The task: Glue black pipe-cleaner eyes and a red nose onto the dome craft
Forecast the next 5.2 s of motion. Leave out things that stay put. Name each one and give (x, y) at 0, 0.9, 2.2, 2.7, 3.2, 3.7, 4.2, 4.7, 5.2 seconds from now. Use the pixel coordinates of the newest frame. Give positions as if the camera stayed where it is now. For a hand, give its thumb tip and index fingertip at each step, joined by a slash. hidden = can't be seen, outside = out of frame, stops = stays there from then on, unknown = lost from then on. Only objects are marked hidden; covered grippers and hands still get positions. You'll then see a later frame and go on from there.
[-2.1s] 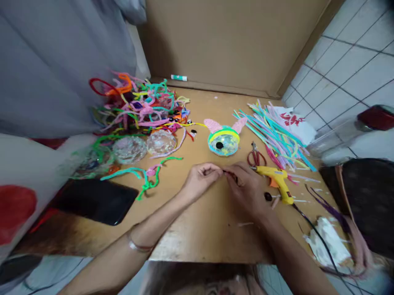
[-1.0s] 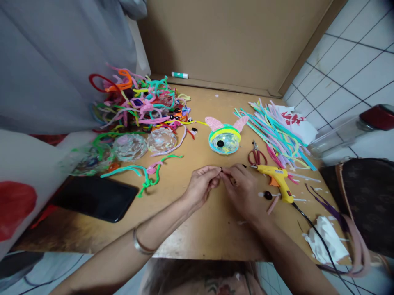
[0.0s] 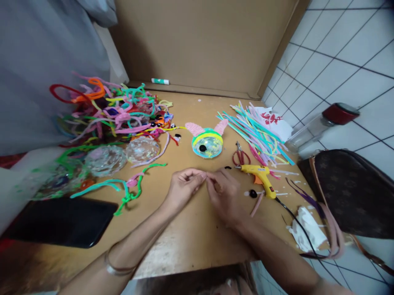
black pipe cleaner: (211, 179) (221, 174) (217, 170) (215, 174) (219, 173) (219, 175) stops
right hand: (210, 178)/(204, 181) (223, 173)/(219, 175) (231, 162)/(230, 163) (218, 173)/(215, 177) (218, 173)/(216, 173) (215, 175)/(213, 178) (217, 173)/(214, 177) (214, 175)/(212, 180) (214, 174)/(212, 179)

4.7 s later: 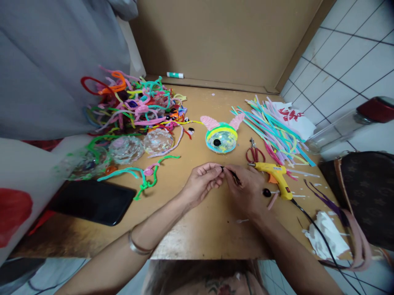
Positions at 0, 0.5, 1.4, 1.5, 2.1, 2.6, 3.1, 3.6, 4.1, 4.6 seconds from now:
black pipe cleaner: (230, 171) (230, 171) (216, 172) (215, 171) (221, 175) (224, 173) (224, 171) stops
left hand: (224, 169)/(222, 171) (223, 169)/(222, 170) (216, 165)/(213, 166) (215, 165)/(212, 165) (217, 168)/(215, 170) (219, 167)/(218, 170) (218, 166)/(219, 172) (224, 170)/(220, 178) (224, 171)/(221, 175) (228, 175)/(223, 172)
right hand: (227, 170)/(225, 175) (227, 169)/(225, 174) (221, 175)/(215, 166) (220, 175)/(214, 167) (216, 174)/(215, 172) (220, 173)/(218, 173) (222, 174)/(222, 172) (223, 176)/(220, 175) (227, 172)/(225, 175) (229, 171)/(227, 176)

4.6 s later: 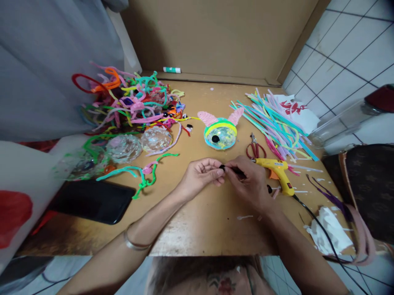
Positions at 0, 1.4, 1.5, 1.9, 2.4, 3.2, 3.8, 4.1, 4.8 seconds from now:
left hand: (227, 172)/(222, 169) (223, 167)/(220, 168) (223, 167)/(220, 168) (220, 166)/(218, 168) (219, 168)/(214, 172) (219, 164)/(216, 169) (218, 166)/(209, 173) (220, 167)/(216, 172) (221, 171)/(218, 173)
right hand: (228, 168)/(226, 173) (230, 168)/(224, 171) (229, 169)/(223, 172) (220, 172)/(218, 167) (221, 171)/(217, 169) (225, 168)/(220, 168) (220, 170)/(219, 172) (224, 170)/(222, 171) (229, 167)/(224, 170)

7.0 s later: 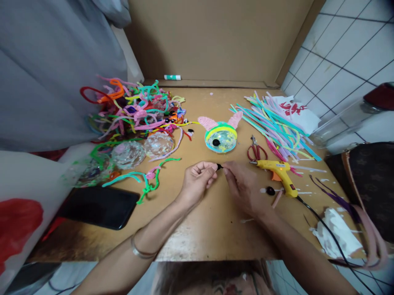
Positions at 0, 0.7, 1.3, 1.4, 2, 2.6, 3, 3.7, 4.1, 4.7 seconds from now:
black pipe cleaner: (220, 166) (221, 169) (222, 170) (222, 171) (226, 176) (216, 168) (215, 167) (217, 168) (217, 167) (219, 169)
left hand: (219, 166)/(215, 172) (220, 168)/(218, 174) (219, 169)/(217, 174) (220, 170)/(218, 175) (225, 176)/(221, 181) (217, 165)/(214, 170) (215, 164)/(212, 170) (218, 169)/(214, 176) stops
right hand: (226, 172)/(221, 172) (220, 175)/(222, 177) (221, 176)/(222, 177) (222, 176)/(222, 177) (224, 180)/(222, 180) (222, 177)/(218, 181) (218, 175)/(213, 175) (218, 174)/(219, 182) (221, 173)/(217, 176) (221, 173)/(220, 173)

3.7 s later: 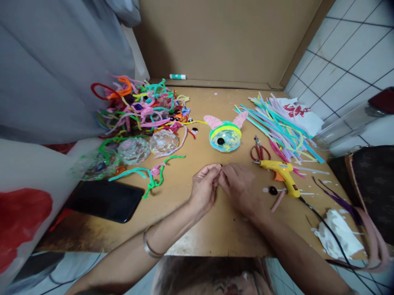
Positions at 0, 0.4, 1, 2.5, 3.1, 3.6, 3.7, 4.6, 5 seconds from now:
black pipe cleaner: (221, 166) (221, 165) (222, 168) (221, 167) (228, 167) (229, 181) (229, 181) (221, 167) (225, 169)
left hand: (222, 167)/(218, 174) (221, 164)/(214, 174) (223, 165)/(216, 175) (221, 163)/(215, 171) (226, 166)/(224, 174) (229, 184)/(224, 186) (229, 184)/(223, 187) (224, 167)/(219, 172) (223, 165)/(219, 176)
right hand: (222, 172)/(222, 180) (225, 171)/(220, 174) (224, 171)/(223, 172) (220, 171)/(221, 174) (227, 172)/(228, 172) (227, 184)/(227, 185) (228, 184)/(226, 184) (222, 172)/(221, 179) (225, 173)/(224, 173)

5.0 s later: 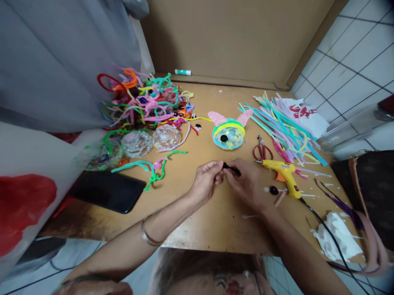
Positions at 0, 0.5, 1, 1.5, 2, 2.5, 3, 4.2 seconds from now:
black pipe cleaner: (227, 166) (231, 169) (225, 166) (220, 164) (223, 165) (224, 164) (226, 164) (220, 162)
left hand: (226, 162)/(221, 173) (232, 169)/(226, 176) (227, 165)/(223, 169) (222, 161)/(217, 166) (224, 162)/(219, 168) (225, 163)/(222, 169) (228, 164)/(226, 167) (223, 161)/(218, 163)
right hand: (227, 170)/(226, 170) (231, 171)/(225, 171) (231, 170)/(230, 178) (224, 169)/(222, 172) (223, 169)/(222, 169) (226, 168)/(224, 171) (232, 165)/(228, 169) (227, 169)/(221, 175)

